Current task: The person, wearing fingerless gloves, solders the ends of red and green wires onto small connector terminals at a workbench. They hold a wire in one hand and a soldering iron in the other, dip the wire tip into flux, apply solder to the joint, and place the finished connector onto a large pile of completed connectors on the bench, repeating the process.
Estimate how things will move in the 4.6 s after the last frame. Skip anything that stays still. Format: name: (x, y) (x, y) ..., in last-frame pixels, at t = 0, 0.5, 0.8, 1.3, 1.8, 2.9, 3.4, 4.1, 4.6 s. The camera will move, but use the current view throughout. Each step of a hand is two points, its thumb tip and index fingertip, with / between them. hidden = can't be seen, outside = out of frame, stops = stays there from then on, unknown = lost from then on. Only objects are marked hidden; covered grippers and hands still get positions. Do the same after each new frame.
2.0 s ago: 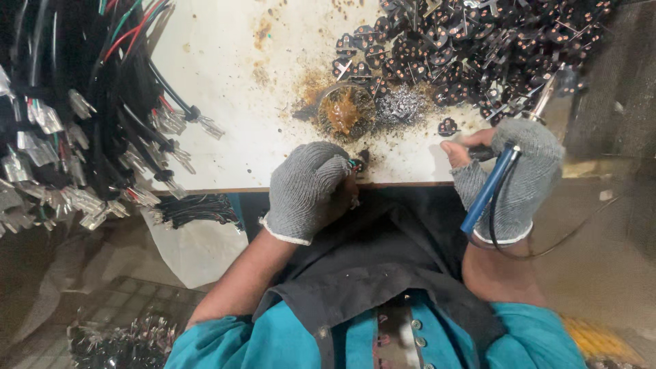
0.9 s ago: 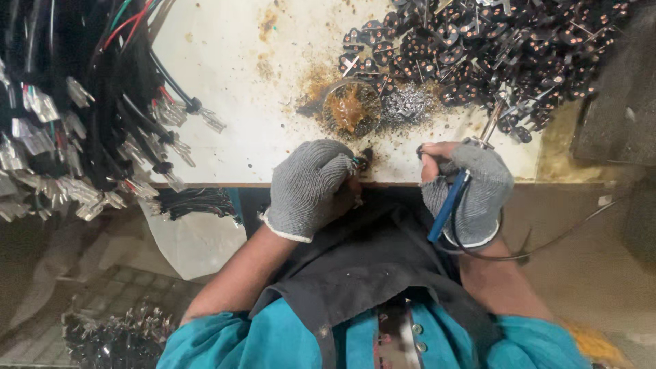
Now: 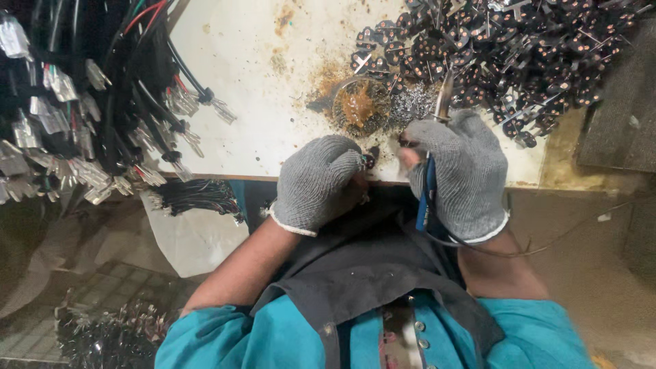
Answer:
blue-handled soldering iron: (432, 159) (423, 175) (440, 176) (432, 185) (423, 168) (422, 176) (470, 190) (458, 206) (447, 189)
black cable with red and green wires and attached connector: (363, 170) (365, 167) (364, 171) (340, 181) hidden hidden hidden hidden hidden
small round black connector: (404, 139) (404, 142) (393, 148) (394, 147) (391, 147) (376, 154) stops
black cable with red and green wires: hidden hidden hidden hidden hidden (129, 79) (345, 195) (356, 202) (351, 201)
left hand: (360, 183)/(357, 168) (360, 180)/(353, 172) (360, 179)/(354, 171) (338, 194)/(342, 165) (392, 41)/outside (174, 127)/(127, 97) (305, 223)/(318, 198) (380, 214)/(376, 198) (365, 211)/(367, 197)
right hand: (409, 148)/(413, 140) (402, 160)/(401, 156) (389, 165)/(401, 154) (375, 182)/(390, 164) (402, 149)/(406, 135) (379, 168)/(390, 153) (404, 186)/(420, 163) (391, 201)/(394, 194) (389, 193)/(390, 190)

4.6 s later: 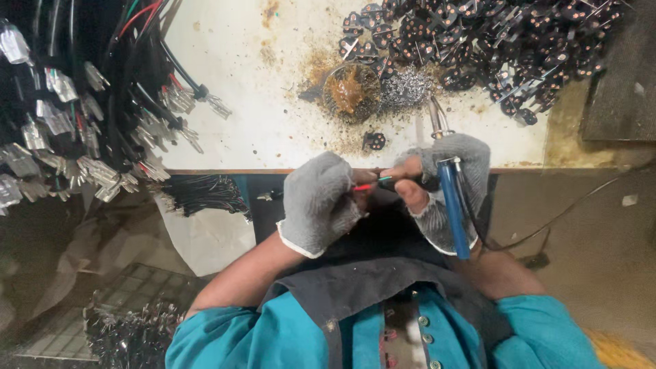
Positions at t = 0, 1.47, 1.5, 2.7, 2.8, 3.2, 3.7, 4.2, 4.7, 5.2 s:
blue-handled soldering iron: (447, 172) (444, 152) (441, 154) (439, 177) (429, 185) (416, 203) (408, 208) stops
black cable with red and green wires: (351, 190) (278, 121) (280, 113) (341, 167) (343, 166) (347, 168) (350, 170) stops
left hand: (365, 199)/(366, 184) (315, 114)/(303, 114) (313, 109)/(300, 108) (355, 164)/(354, 156) (353, 169)/(355, 157) (359, 178)/(352, 157) (358, 176)/(349, 160) stops
right hand: (389, 179)/(391, 177) (394, 139)/(405, 140) (393, 136)/(401, 136) (408, 201)/(411, 170) (399, 208)/(410, 166) (395, 208)/(401, 184) (390, 195)/(400, 203) (399, 206)/(389, 191) (398, 201)/(396, 188) (393, 201)/(403, 206)

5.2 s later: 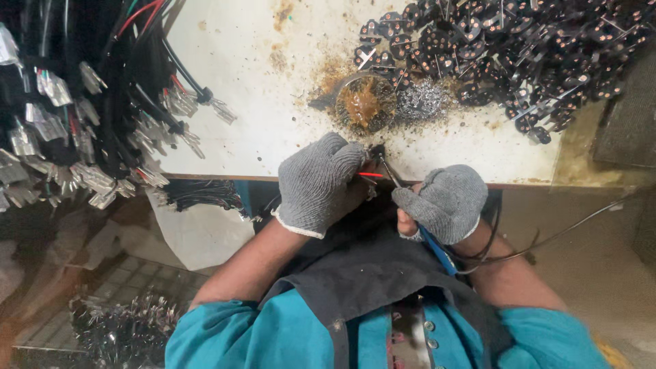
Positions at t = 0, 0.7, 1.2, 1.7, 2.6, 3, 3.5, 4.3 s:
blue-handled soldering iron: (413, 212) (443, 183) (430, 169) (442, 184) (454, 197) (451, 194) (450, 201) (439, 180)
small round black connector: (376, 153) (376, 153) (374, 153) (385, 163) (393, 170) (390, 169) (382, 163) (309, 56)
black cable with red and green wires: (358, 174) (358, 170) (361, 172) (373, 196) (369, 201) (364, 199) (367, 199) (307, 112)
left hand: (362, 180)/(356, 164) (365, 171)/(361, 162) (365, 174)/(360, 160) (375, 196)/(373, 177) (377, 209)/(371, 201) (379, 209)/(372, 202) (378, 213)/(369, 204) (334, 112)/(320, 112)
right hand: (394, 207)/(404, 213) (405, 187)/(409, 175) (385, 163)/(386, 154) (382, 183)/(389, 180) (393, 199)/(400, 195) (390, 202)/(395, 196) (388, 199)/(390, 193) (397, 163)/(404, 158)

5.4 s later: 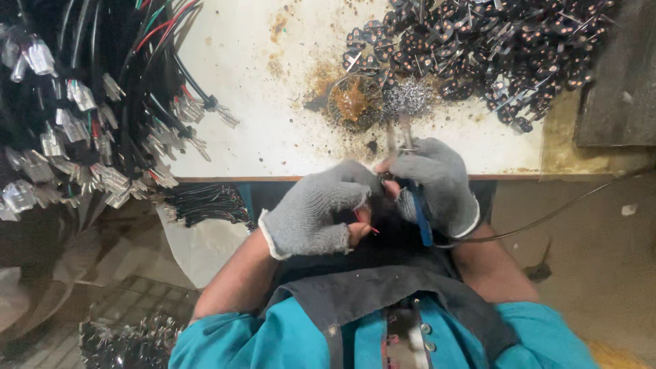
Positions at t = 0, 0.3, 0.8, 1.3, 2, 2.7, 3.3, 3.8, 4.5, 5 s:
blue-handled soldering iron: (414, 184) (409, 175) (403, 181) (405, 184) (402, 219) (406, 212) (408, 215) (406, 214) (463, 126) (456, 121)
small round black connector: (385, 178) (364, 158) (360, 161) (362, 160) (363, 158) stops
black cable with red and green wires: (352, 213) (345, 172) (351, 172) (355, 173) (357, 172) (358, 166) (358, 169) (360, 168) (360, 163) (360, 162)
small round black connector: hidden hidden hidden hidden hidden hidden hidden hidden (425, 146) (411, 123)
left hand: (363, 236)/(353, 228) (358, 176)/(347, 163) (358, 185)/(350, 166) (358, 165)/(352, 161) (358, 169)/(354, 162) (358, 167)/(354, 158) (360, 170)/(356, 161) (361, 172)/(355, 163) (361, 161)/(355, 156) (361, 165)/(353, 162)
right hand: (383, 175)/(385, 167) (370, 168)/(377, 156) (372, 176)/(371, 160) (373, 187)/(377, 164) (389, 205)/(398, 218) (391, 211)/(385, 198) (388, 212)/(387, 204) (387, 206)/(399, 219) (426, 117)/(448, 90) (410, 116)/(425, 100)

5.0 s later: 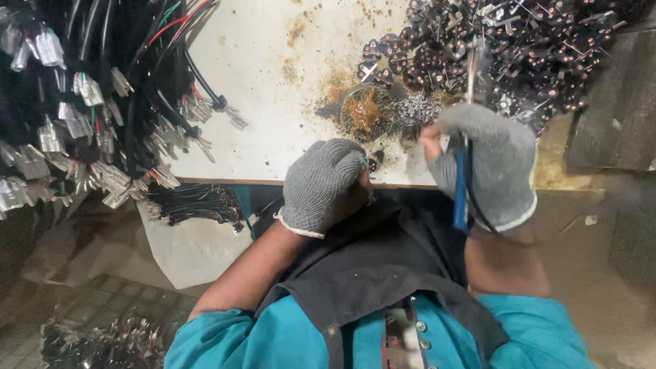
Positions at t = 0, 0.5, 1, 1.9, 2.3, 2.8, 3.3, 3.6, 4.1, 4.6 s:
blue-handled soldering iron: (464, 138) (426, 163) (405, 190) (440, 193) (439, 170) (425, 169) (430, 166) (442, 169) (439, 179) hidden
small round black connector: (371, 164) (370, 164) (370, 163) (371, 162) (372, 162) (372, 163) (371, 164) (372, 164) (382, 171) hidden
black cable with red and green wires: (364, 170) (364, 170) (364, 171) (364, 167) (366, 169) (366, 170) (365, 170) (363, 165) (334, 186) hidden
small round black connector: (421, 137) (399, 145) (393, 150) (398, 152) (392, 165) (390, 168) (390, 161) (384, 154) (384, 154) hidden
left hand: (364, 173)/(358, 169) (363, 171)/(359, 167) (363, 171)/(355, 164) (363, 169)/(356, 168) (365, 176)/(358, 169) (365, 179)/(358, 171) (365, 176)/(357, 171) (358, 177)/(353, 168) (327, 213)/(327, 183) (442, 186)/(494, 144)
right hand: (419, 130)/(437, 116) (405, 150)/(409, 139) (385, 186)/(384, 171) (402, 177)/(418, 178) (386, 172)/(399, 163) (380, 173)/(403, 170) (384, 165)/(403, 160) (384, 172)/(405, 152) (378, 179)/(394, 158) (398, 156)/(391, 147)

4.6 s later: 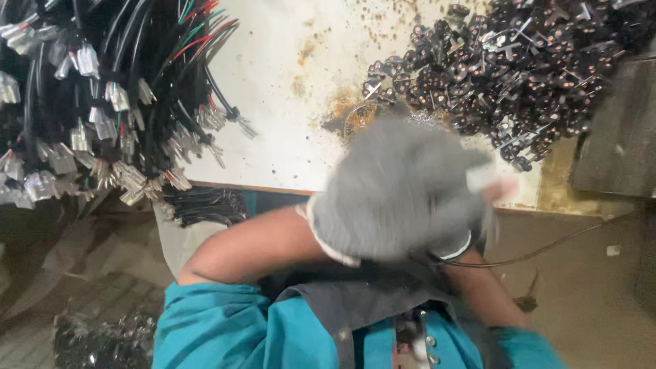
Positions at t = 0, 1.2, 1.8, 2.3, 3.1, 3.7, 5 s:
blue-handled soldering iron: hidden (416, 191) (444, 217) (447, 243) (443, 202) (443, 202) (421, 191)
black cable with red and green wires: hidden (104, 232) (352, 225) (352, 212) (357, 201) (354, 200) (316, 141)
left hand: (441, 203)/(489, 164) (167, 212)/(161, 207) (348, 244)/(356, 217) (373, 219)/(381, 198) (377, 206)/(373, 202) (378, 206)/(364, 198) (341, 139)/(333, 139)
right hand: (403, 172)/(397, 163) (376, 186)/(395, 171) (393, 218)/(390, 210) (392, 226)/(394, 219) (385, 199)/(394, 201) (387, 205)/(395, 200) (385, 187)/(396, 172)

